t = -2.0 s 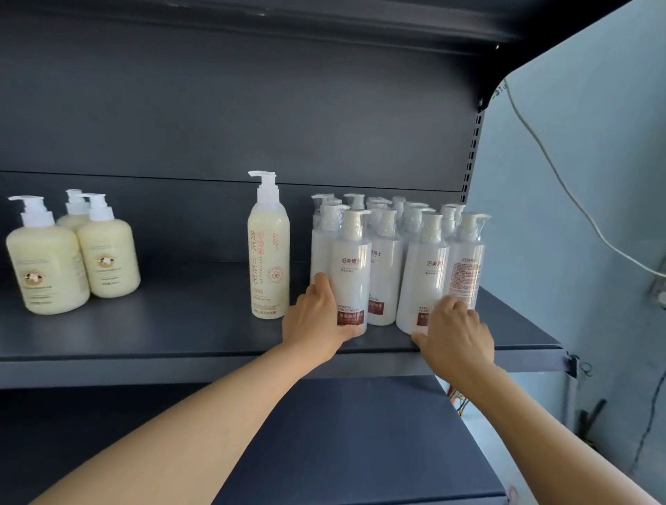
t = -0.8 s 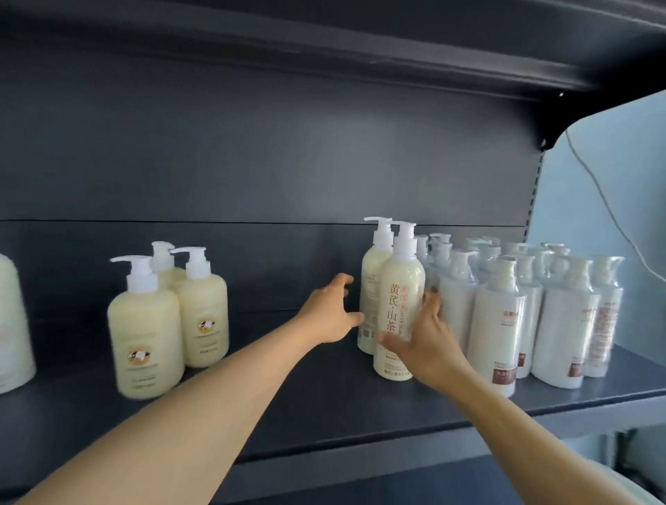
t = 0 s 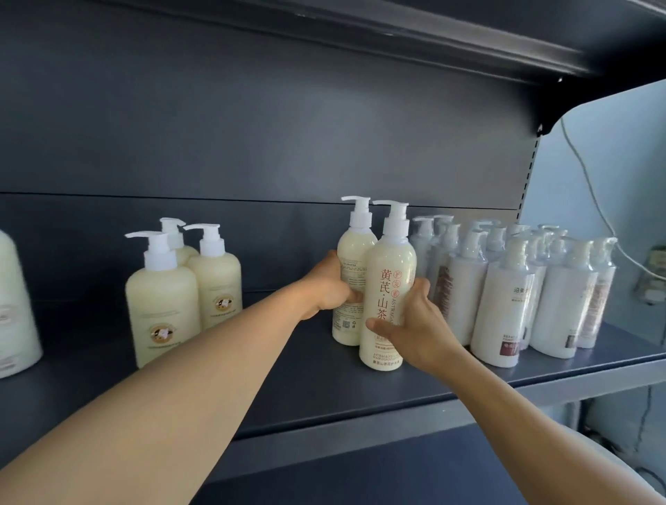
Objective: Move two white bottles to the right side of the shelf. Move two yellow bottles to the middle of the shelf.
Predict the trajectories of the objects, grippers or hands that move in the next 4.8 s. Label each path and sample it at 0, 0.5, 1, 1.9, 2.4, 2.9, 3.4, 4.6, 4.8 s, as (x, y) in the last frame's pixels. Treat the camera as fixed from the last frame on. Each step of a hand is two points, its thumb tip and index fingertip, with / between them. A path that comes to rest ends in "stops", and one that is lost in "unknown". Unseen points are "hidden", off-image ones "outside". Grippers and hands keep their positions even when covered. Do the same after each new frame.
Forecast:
tall yellow pump bottle: (387, 298) (327, 298) (311, 296) stops
tall yellow pump bottle: (353, 277) (294, 272) (291, 277) stops
tall yellow pump bottle: (12, 304) (12, 304) (12, 304) (12, 304) (12, 304) outside outside (301, 337) (320, 334)
tall yellow pump bottle: outside outside outside outside outside outside outside (166, 348) (233, 331)
left hand: (366, 301)/(354, 263) (301, 296)/(282, 260) (269, 309)/(260, 264) outside outside outside outside (183, 256)/(191, 252) (258, 254)/(251, 246)
right hand: (368, 315)/(399, 293) (303, 322)/(343, 298) (307, 340)/(338, 300) outside outside/(1, 204) outside/(6, 244) outside (265, 313)/(321, 270) (294, 311)/(337, 274)

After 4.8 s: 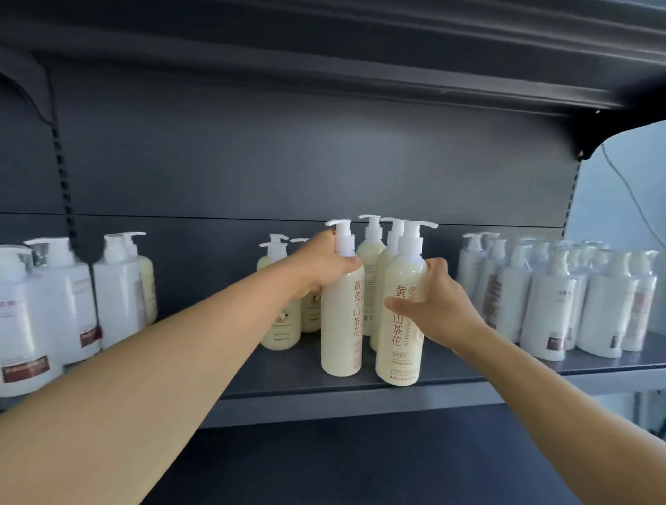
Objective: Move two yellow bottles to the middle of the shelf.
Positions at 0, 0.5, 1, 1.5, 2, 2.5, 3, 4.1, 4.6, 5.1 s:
tall yellow pump bottle: (403, 315) (400, 312) (389, 307) (394, 293) stops
tall yellow pump bottle: (341, 310) (354, 301) (352, 297) (350, 289) stops
short yellow pump bottle: (279, 312) (279, 312) (279, 312) (279, 312) (279, 312) (275, 305) (247, 308) stops
short yellow pump bottle: (310, 307) (310, 307) (310, 307) (310, 307) (310, 307) (305, 288) (276, 290) hidden hidden (282, 293)
short yellow pump bottle: (276, 269) (276, 269) (276, 269) (276, 269) (276, 269) (260, 283) (223, 288) (184, 277) stops
short yellow pump bottle: (147, 286) (147, 286) (147, 286) (147, 286) (147, 286) (147, 286) (147, 286) (126, 270) (186, 296) (199, 305)
left hand: (360, 257)/(353, 252) (364, 315)/(342, 264) (356, 326)/(341, 290) (278, 284)/(257, 259) (260, 247)/(279, 233) (273, 242)/(276, 249) (230, 245)/(243, 241) (58, 221)/(66, 223) (65, 218)/(75, 221) (65, 215)/(75, 200)
right hand: (386, 296)/(416, 272) (387, 328)/(410, 292) (381, 332)/(400, 298) (287, 306)/(302, 265) (269, 302)/(297, 256) (262, 307)/(281, 263) (231, 311)/(255, 265) (133, 233)/(134, 238) (173, 240)/(182, 247) (180, 243)/(190, 236)

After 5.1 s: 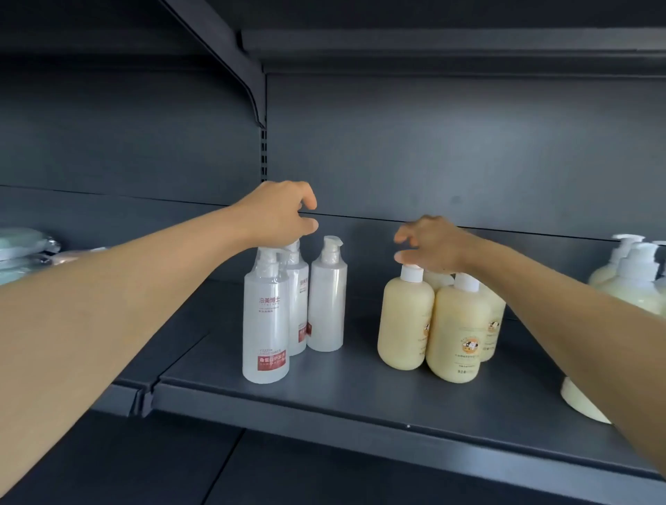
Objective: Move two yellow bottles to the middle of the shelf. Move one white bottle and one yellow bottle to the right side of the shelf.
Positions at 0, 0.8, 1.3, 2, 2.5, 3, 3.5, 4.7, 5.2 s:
white pump bottle with red label: (265, 325) (268, 321) (300, 350) outside outside outside outside outside outside
white pump bottle with red label: (327, 302) (329, 302) (397, 342) outside outside outside outside outside outside
left hand: (316, 219)/(316, 203) (289, 342)/(259, 312) (320, 377)/(295, 331) outside outside outside outside outside (609, 489)/(550, 416)
right hand: (396, 252)/(397, 243) (316, 303)/(338, 284) (373, 335)/(414, 316) outside outside outside outside outside outside

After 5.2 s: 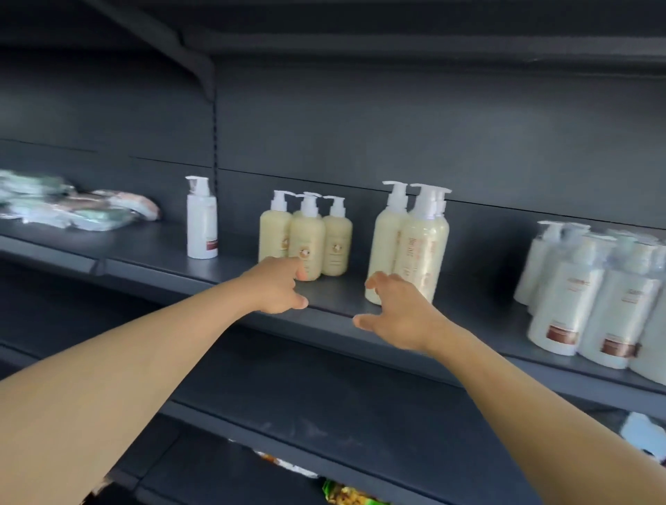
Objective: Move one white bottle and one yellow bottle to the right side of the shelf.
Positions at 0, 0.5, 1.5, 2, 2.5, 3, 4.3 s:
white pump bottle with red label: (202, 224) (202, 224) (228, 236) (337, 262) (486, 286) stops
left hand: (308, 302)/(305, 276) (194, 247)/(188, 225) (225, 240)/(222, 220) (339, 276)/(338, 245) (469, 319)/(462, 273) (431, 309)/(430, 280) (328, 289)/(323, 271)
right hand: (351, 314)/(365, 278) (231, 262)/(253, 239) (233, 233)/(261, 213) (312, 227)/(343, 227) (484, 241)/(515, 250) (478, 245)/(503, 241) (363, 260)/(376, 224)

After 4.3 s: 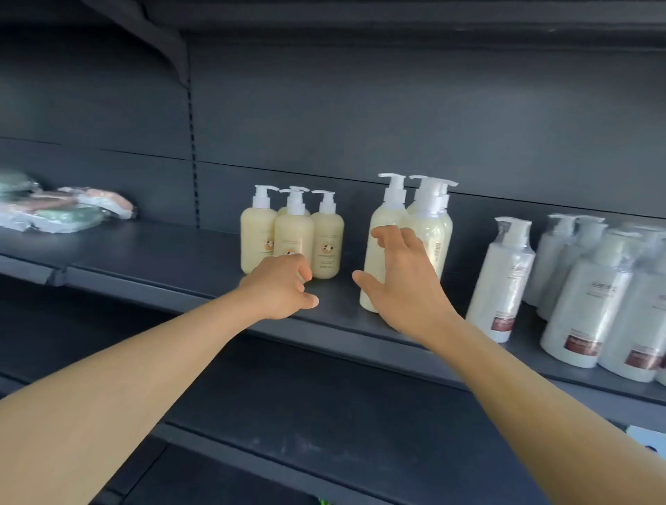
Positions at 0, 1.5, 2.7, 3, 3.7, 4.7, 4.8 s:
short yellow pump bottle: (293, 237) (283, 255) (275, 255) (273, 255) stops
short yellow pump bottle: (327, 244) (327, 244) (327, 244) (327, 244) (327, 244) (309, 224) (304, 221)
short yellow pump bottle: (287, 214) (287, 214) (287, 214) (287, 214) (287, 214) (277, 220) (270, 218)
short yellow pump bottle: (258, 238) (249, 248) (234, 250) (237, 251) (231, 250) stops
left hand: (317, 299)/(312, 278) (246, 269)/(253, 237) (225, 281)/(243, 249) (227, 284)/(243, 250) (218, 189)/(246, 199) (278, 194)/(285, 197) (272, 195)/(277, 198)
right hand: (357, 267)/(371, 225) (262, 272)/(294, 253) (246, 282)/(281, 259) (241, 283)/(278, 258) (297, 222)/(312, 214) (312, 198)/(308, 198) (306, 197)/(302, 199)

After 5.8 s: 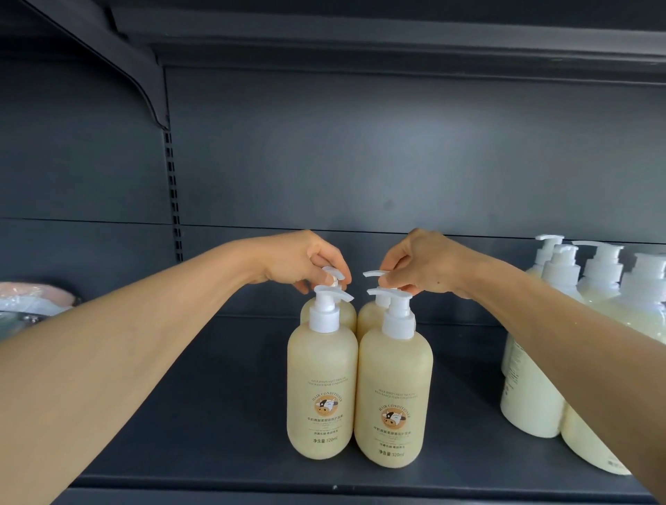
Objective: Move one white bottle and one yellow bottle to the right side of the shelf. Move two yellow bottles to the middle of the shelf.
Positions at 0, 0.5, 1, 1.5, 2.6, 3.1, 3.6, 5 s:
tall yellow pump bottle: (619, 385) (619, 385) (619, 385) (619, 385) (619, 385) (619, 385) (622, 377) (570, 373)
tall yellow pump bottle: (538, 364) (538, 364) (538, 364) (538, 364) (538, 364) (538, 364) (541, 349) (480, 333)
left hand: (332, 281)/(349, 285) (299, 302)/(293, 283) (344, 438)/(316, 368) (346, 440)/(317, 367) (312, 469)/(286, 416) (546, 440)/(508, 361) (566, 379)/(517, 332) (492, 395)/(465, 341)
right hand: (380, 281)/(378, 282) (419, 309)/(421, 273) (379, 460)/(400, 382) (378, 453)/(399, 379) (474, 492)/(473, 439) (648, 446)/outside (613, 435)/(616, 385) (554, 444)/(568, 386)

